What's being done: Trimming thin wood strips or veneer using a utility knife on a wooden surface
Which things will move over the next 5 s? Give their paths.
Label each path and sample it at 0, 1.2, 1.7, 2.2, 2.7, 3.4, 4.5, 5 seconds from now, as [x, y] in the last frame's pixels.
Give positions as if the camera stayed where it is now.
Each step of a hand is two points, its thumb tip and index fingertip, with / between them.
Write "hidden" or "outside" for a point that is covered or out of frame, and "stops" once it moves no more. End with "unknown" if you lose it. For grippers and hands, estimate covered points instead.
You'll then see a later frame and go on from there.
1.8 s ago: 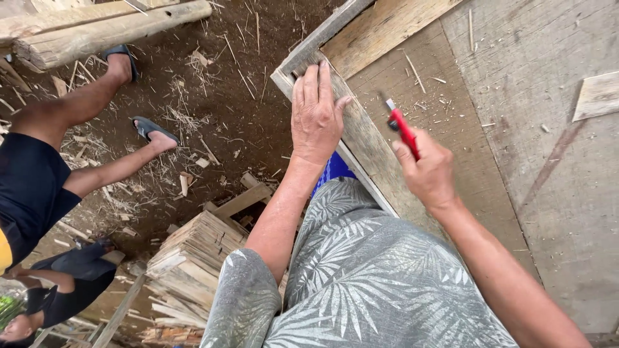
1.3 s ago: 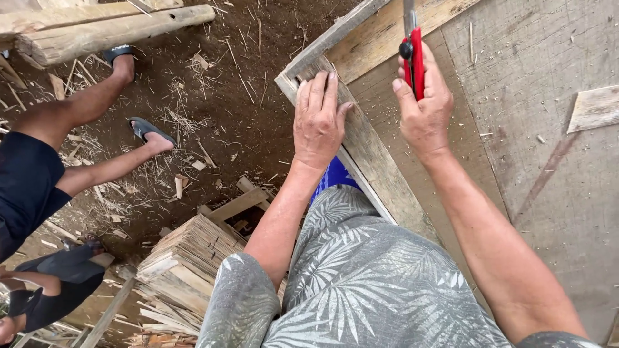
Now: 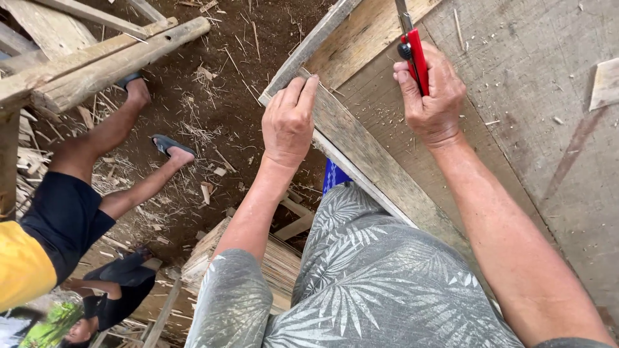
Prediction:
red utility knife: [414, 53] [515, 127] [513, 129] [572, 195] [582, 195] stops
left hand: [303, 91]/[313, 77] outside outside unknown
right hand: [401, 70]/[406, 57] [507, 133]/[525, 123] [507, 135]/[524, 124] [566, 200]/[573, 193] [536, 223]/[568, 227] [477, 311]/[490, 310] [506, 289]/[519, 291] [505, 311]/[512, 300]

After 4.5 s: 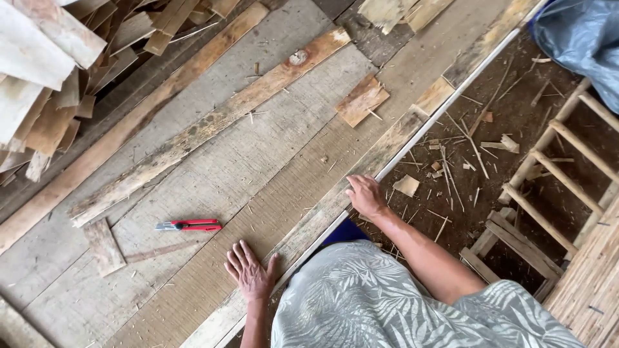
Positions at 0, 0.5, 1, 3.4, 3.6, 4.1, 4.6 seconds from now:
red utility knife: [192, 225] [192, 225] [192, 225] hidden [354, 110] [429, 93] [407, 61]
left hand: [277, 254]/[240, 243] [320, 209]/[290, 195] [325, 203]/[291, 190] unknown
right hand: [346, 189]/[345, 176] [361, 191]/[352, 183] [389, 163]/[377, 156] [386, 167]/[372, 161] [426, 118]/[415, 110] [420, 87]/[415, 89] [404, 73]/[402, 58]

